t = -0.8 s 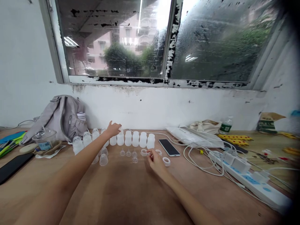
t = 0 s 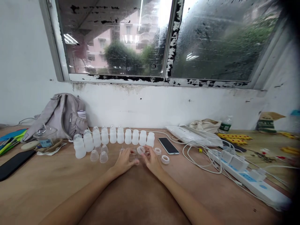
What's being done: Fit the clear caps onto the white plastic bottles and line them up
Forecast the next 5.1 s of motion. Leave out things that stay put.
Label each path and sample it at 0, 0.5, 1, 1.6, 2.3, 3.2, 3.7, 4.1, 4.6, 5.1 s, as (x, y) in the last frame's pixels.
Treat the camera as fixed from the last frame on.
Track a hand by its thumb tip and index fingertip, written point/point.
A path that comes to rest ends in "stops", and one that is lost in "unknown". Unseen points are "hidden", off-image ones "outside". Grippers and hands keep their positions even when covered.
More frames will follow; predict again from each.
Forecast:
white plastic baby bottle: (128, 137) (128, 137) (128, 137) (128, 136) (128, 147) (128, 160) (128, 161) (129, 163) (131, 164) (130, 161)
white screw ring: (141, 150) (137, 160) (137, 161) (137, 160) (137, 155) (135, 159) (134, 161) (135, 163) (134, 161) (130, 151)
clear silicone nipple: (134, 157) (135, 160) (136, 160) (136, 159) (139, 155) (137, 160) (138, 160) (138, 160) (138, 160) (131, 146)
left hand: (137, 160)/(135, 154) (138, 159)/(137, 159) (135, 158)/(136, 160) (133, 143)/(133, 138) (132, 147)/(132, 142) (132, 167)/(130, 152) (134, 171)/(132, 154) (135, 172)/(134, 157) (136, 172)/(133, 159) (134, 159)/(132, 151)
right hand: (143, 155)/(142, 148) (136, 165)/(136, 157) unknown

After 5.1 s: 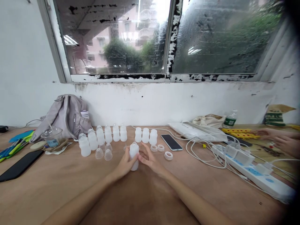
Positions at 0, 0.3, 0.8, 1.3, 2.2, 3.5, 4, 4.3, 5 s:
white plastic baby bottle: (134, 157) (137, 156) (144, 152) (143, 155) (138, 162) (131, 134) stops
white screw ring: (134, 148) (131, 148) (134, 150) (132, 156) (127, 163) hidden hidden hidden hidden
white screw ring: (154, 148) (154, 148) (154, 148) (154, 148) (154, 148) (154, 148) (154, 148) (147, 153) (136, 157)
clear silicone nipple: (135, 143) (128, 143) (130, 150) (128, 157) hidden hidden hidden hidden hidden
clear silicone nipple: (132, 148) (132, 148) (132, 148) (132, 148) (132, 148) (132, 148) (132, 148) (132, 149) (135, 156)
clear dome cap: (108, 155) (108, 155) (117, 152) (126, 158) (124, 163) hidden hidden hidden hidden
left hand: (138, 155)/(135, 148) (133, 158)/(130, 148) (115, 154)/(115, 148) (123, 159)/(120, 156) (122, 149)/(126, 152) (134, 129)/(135, 123) (132, 146)/(133, 142) (132, 147)/(131, 146) (136, 154)/(135, 153)
right hand: (140, 157)/(140, 143) (138, 160)/(138, 150) (147, 151)/(147, 148) (145, 154)/(146, 150) (141, 162)/(143, 157) (167, 146)/(169, 143) (157, 148)/(156, 146) (148, 157)/(147, 154) (135, 163)/(134, 154)

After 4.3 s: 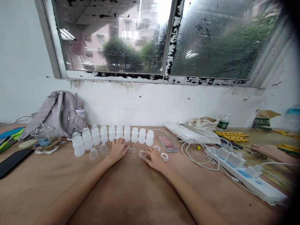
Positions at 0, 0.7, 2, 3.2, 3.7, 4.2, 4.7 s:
white plastic baby bottle: (135, 135) (135, 135) (135, 135) (135, 135) (132, 155) (129, 158) (129, 158)
white screw ring: (143, 154) (132, 159) (136, 158) (149, 144) (143, 148) (136, 157) (136, 157)
clear silicone nipple: (128, 149) (130, 157) (134, 157) (148, 144) (144, 148) (139, 157) hidden
left hand: (128, 148)/(127, 147) (132, 155)/(131, 154) (135, 157)/(135, 153) (137, 133)/(136, 131) (135, 159)/(133, 147) (135, 166)/(130, 152) (134, 165)/(130, 153)
right hand: (144, 158)/(143, 155) (131, 164)/(130, 155) (134, 162)/(133, 156) (149, 149)/(149, 141) (143, 153)/(142, 143) (138, 162)/(135, 152) (140, 155)/(138, 156)

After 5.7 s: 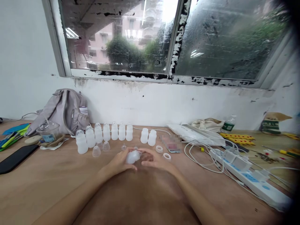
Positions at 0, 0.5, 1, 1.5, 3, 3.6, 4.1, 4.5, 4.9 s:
white plastic baby bottle: (132, 157) (134, 159) (137, 159) (144, 159) (136, 156) (133, 158) (136, 133) stops
white screw ring: (136, 155) (137, 156) (136, 146) (137, 150) (138, 148) (135, 150) hidden hidden hidden
clear silicone nipple: hidden (140, 155) (136, 140) (133, 147) hidden hidden hidden hidden hidden
clear dome cap: (106, 146) (106, 146) (106, 146) (118, 146) (140, 145) (135, 147) hidden hidden hidden
left hand: (137, 168)/(135, 151) (137, 162)/(135, 155) unknown
right hand: (143, 162)/(139, 149) (136, 158)/(137, 155) (136, 159)/(136, 147) (140, 159)/(140, 149) (131, 162)/(137, 151) (137, 153)/(138, 141) (138, 126)/(141, 123) (140, 126)/(143, 122) (157, 148)/(158, 144)

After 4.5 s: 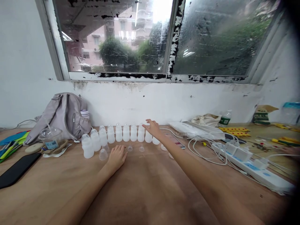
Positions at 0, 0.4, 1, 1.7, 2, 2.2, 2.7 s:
white plastic baby bottle: (149, 136) (149, 136) (149, 136) (149, 136) (149, 136) (149, 136) (150, 143)
white screw ring: (163, 148) (164, 146) (136, 155) (137, 156) (137, 155) (132, 148) (127, 147)
clear silicone nipple: (129, 148) (131, 148) (129, 151) (135, 154) (135, 154) (131, 148) (126, 148)
left hand: (127, 152)/(126, 149) (135, 149)/(133, 149) (131, 150)/(131, 150) (136, 152)/(135, 154) (135, 149)/(135, 151) (129, 144)/(129, 146) (123, 143)/(124, 146)
right hand: (144, 126)/(146, 122) (163, 146)/(163, 143) (134, 158)/(134, 153) (134, 159)/(135, 155) (134, 157)/(135, 150) (145, 140)/(147, 132) (150, 136)/(151, 136)

